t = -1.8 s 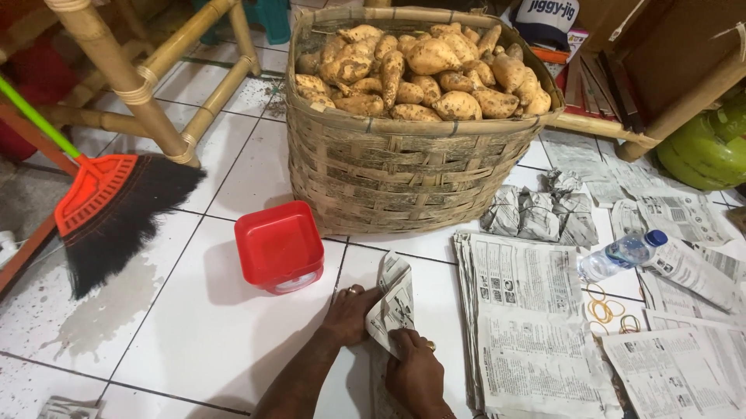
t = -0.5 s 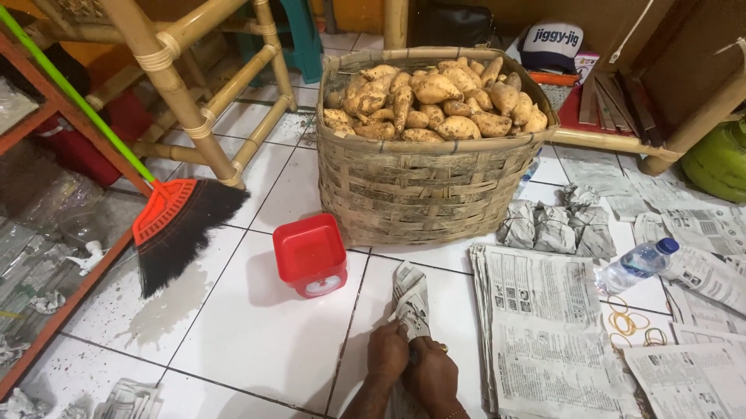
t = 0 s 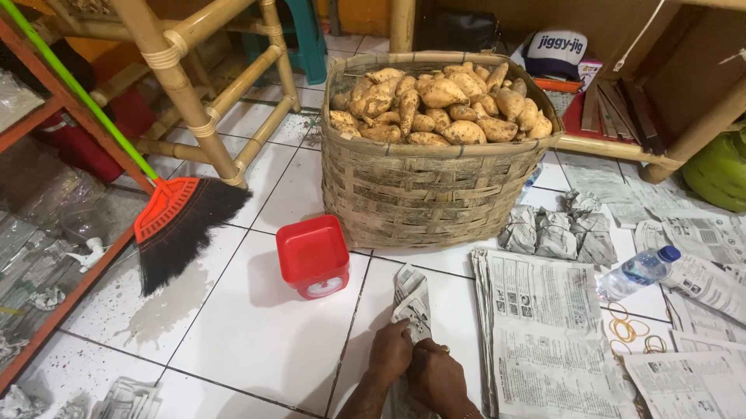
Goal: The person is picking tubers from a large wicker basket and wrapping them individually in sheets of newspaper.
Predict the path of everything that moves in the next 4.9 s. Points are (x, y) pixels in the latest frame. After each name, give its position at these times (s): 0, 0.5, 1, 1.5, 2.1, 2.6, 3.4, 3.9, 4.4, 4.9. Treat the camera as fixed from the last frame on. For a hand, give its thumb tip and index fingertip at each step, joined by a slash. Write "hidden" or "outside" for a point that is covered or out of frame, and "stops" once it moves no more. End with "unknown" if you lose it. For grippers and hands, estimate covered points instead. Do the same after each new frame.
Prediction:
newspaper-wrapped tuber parcel: (411, 332) (415, 335) (416, 337) (413, 337) (418, 361) (418, 369) (415, 381) (414, 381) (413, 376) (410, 377)
left hand: (408, 333)/(411, 325) (416, 338)/(400, 321) (412, 336)/(399, 330) (411, 335)/(396, 328) (411, 336)/(397, 325) (408, 340)/(392, 321) (407, 353)/(415, 335) (414, 348)/(417, 339) (412, 349)/(418, 342) (400, 365)/(414, 351)
right hand: (414, 367)/(414, 364) (426, 353)/(419, 358) (409, 308)/(427, 308) (414, 297)/(420, 299) (416, 316)/(414, 305) (418, 335)/(408, 332) (427, 352)/(423, 349) (415, 367)/(429, 362) (411, 374)/(413, 368) (415, 380)/(415, 374)

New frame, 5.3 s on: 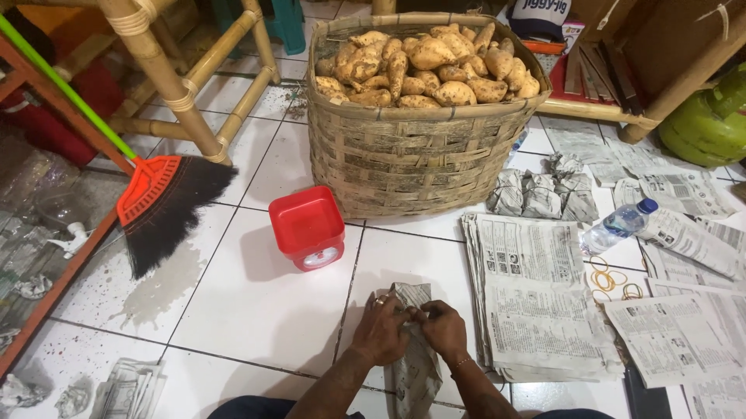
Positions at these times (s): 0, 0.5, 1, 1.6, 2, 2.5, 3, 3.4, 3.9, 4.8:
left hand: (402, 330)/(409, 316) (416, 317)/(414, 316) (416, 334)/(415, 317) (415, 354)/(415, 309) (401, 350)/(416, 308) (397, 344)/(417, 310) (408, 346)/(418, 310) (415, 348)/(419, 311) (413, 348)/(417, 309) (406, 351)/(417, 309)
right hand: (412, 311)/(424, 312) (423, 326)/(422, 325) (412, 365)/(442, 349) (435, 361)/(437, 360) (433, 354)/(445, 357) (407, 394)/(405, 371) (406, 396)/(407, 370) (412, 397)/(414, 371) (405, 393)/(410, 369) (410, 415)/(416, 398)

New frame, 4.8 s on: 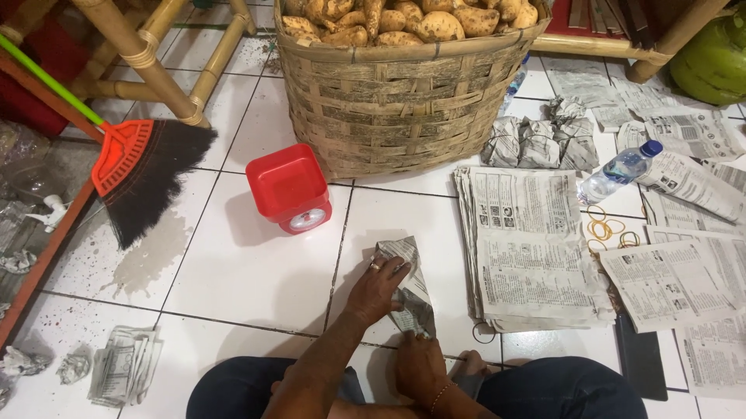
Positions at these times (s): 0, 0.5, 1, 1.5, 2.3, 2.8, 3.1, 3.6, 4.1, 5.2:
newspaper-wrapped tuber parcel: (410, 294) (412, 296) (412, 295) (411, 289) (405, 285) (404, 287) (405, 293) (402, 285) (402, 284) (397, 268)
left hand: (398, 306)/(407, 264) (399, 305)/(409, 265) (408, 305)/(408, 264) (408, 303)/(408, 263) (410, 303)/(406, 262) (411, 298)/(406, 266) (413, 299)/(406, 265) (413, 297)/(404, 263) (414, 295)/(405, 263) (402, 292)/(398, 268)
right hand: (403, 365)/(409, 349) (418, 372)/(425, 369) (422, 313)/(430, 296) (419, 314)/(430, 294) (412, 319)/(417, 314) (409, 344)/(407, 321) (437, 339)/(426, 318) (408, 353)/(400, 339) (411, 345)/(405, 336) (404, 286)/(400, 283)

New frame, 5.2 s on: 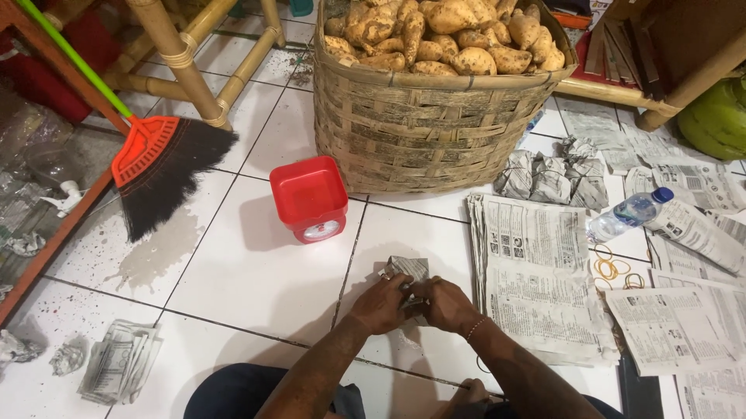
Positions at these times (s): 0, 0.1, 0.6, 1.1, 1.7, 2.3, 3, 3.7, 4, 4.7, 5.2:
newspaper-wrapped tuber parcel: (409, 287) (411, 289) (412, 292) (411, 292) (409, 293) (409, 291) (405, 290) (404, 293) (405, 291) (405, 292) (422, 306)
left hand: (414, 312)/(410, 288) (413, 308)/(409, 285) (416, 304)/(408, 307) (415, 304)/(403, 309) (413, 302)/(409, 300) (415, 298)/(407, 300) (412, 294)/(411, 287) (410, 292)/(404, 278) (413, 285)/(382, 269) (411, 300)/(403, 278) (429, 327)/(425, 284)
right hand: (416, 306)/(411, 302) (421, 299)/(417, 291) (425, 331)/(436, 311) (425, 325)/(429, 328) (422, 323)/(425, 309) (413, 317)/(422, 317) (415, 304)/(419, 316) (408, 299)/(431, 273) (406, 293)/(430, 279) (409, 310)/(417, 283) (430, 318)/(429, 300)

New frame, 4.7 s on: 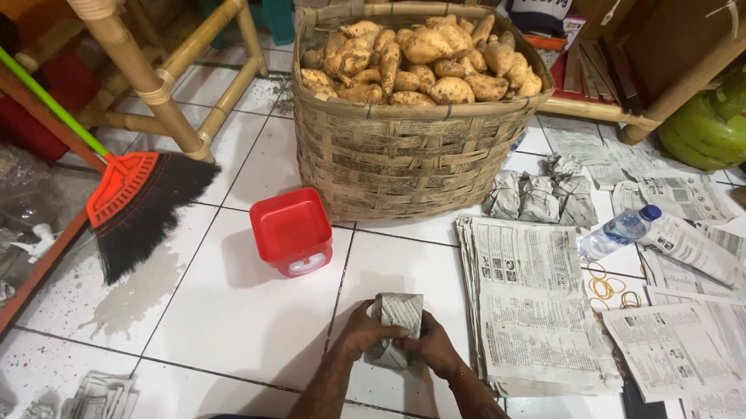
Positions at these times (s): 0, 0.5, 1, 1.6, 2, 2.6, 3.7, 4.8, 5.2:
newspaper-wrapped tuber parcel: (396, 327) (413, 344) (417, 361) (402, 332) (403, 337) (408, 345) (409, 398) (415, 407) outside
yellow rubber band: hidden hidden hidden (608, 297) hidden hidden (444, 391) (437, 360) hidden
left hand: (402, 336)/(393, 312) (421, 368)/(416, 320) (421, 380)/(421, 344) (402, 347)/(400, 319) (403, 349)/(401, 319) (405, 362)/(407, 326) (390, 415)/(419, 376) outside/(421, 381) outside/(430, 411)
right hand: (400, 347)/(409, 315) (421, 358)/(421, 336) (422, 364)/(431, 348) (600, 304)/(607, 298) (607, 318)/(610, 322) (626, 314)/(623, 306) (444, 408)/(419, 356) (426, 405)/(437, 347) outside/(406, 379)

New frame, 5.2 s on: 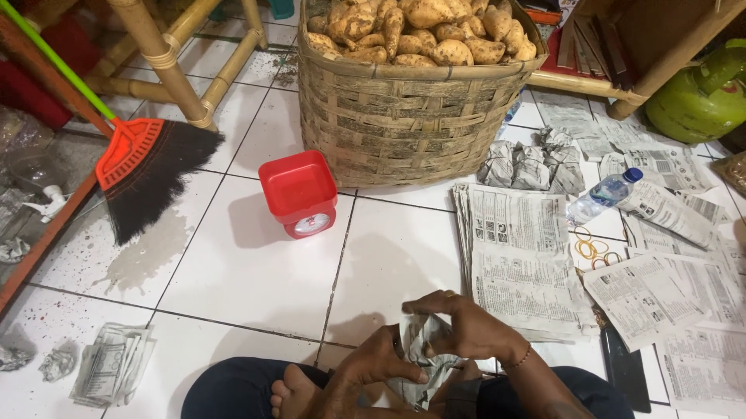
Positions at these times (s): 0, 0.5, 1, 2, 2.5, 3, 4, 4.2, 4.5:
newspaper-wrapped tuber parcel: (424, 355) (422, 370) (425, 367) (411, 326) (414, 329) (409, 323) (406, 322) (401, 322) (388, 310)
yellow rubber band: hidden hidden hidden (436, 334) (431, 332) (415, 323) (413, 321) (410, 322) (398, 310)
left hand: (420, 378)/(428, 344) (423, 381)/(425, 356) (427, 381)/(424, 339) (410, 341)/(414, 313) (404, 342)/(415, 318) (408, 338)/(410, 306) (397, 317)/(411, 313) (392, 315)/(405, 311) (376, 308)/(391, 302)
right hand: (433, 355)/(407, 312) (398, 334)/(403, 342) (394, 331)/(386, 322) (451, 324)/(452, 344) (459, 301)/(445, 316) (421, 322)/(429, 295) (405, 333)/(427, 294) (401, 329)/(426, 297) (436, 299)/(454, 281)

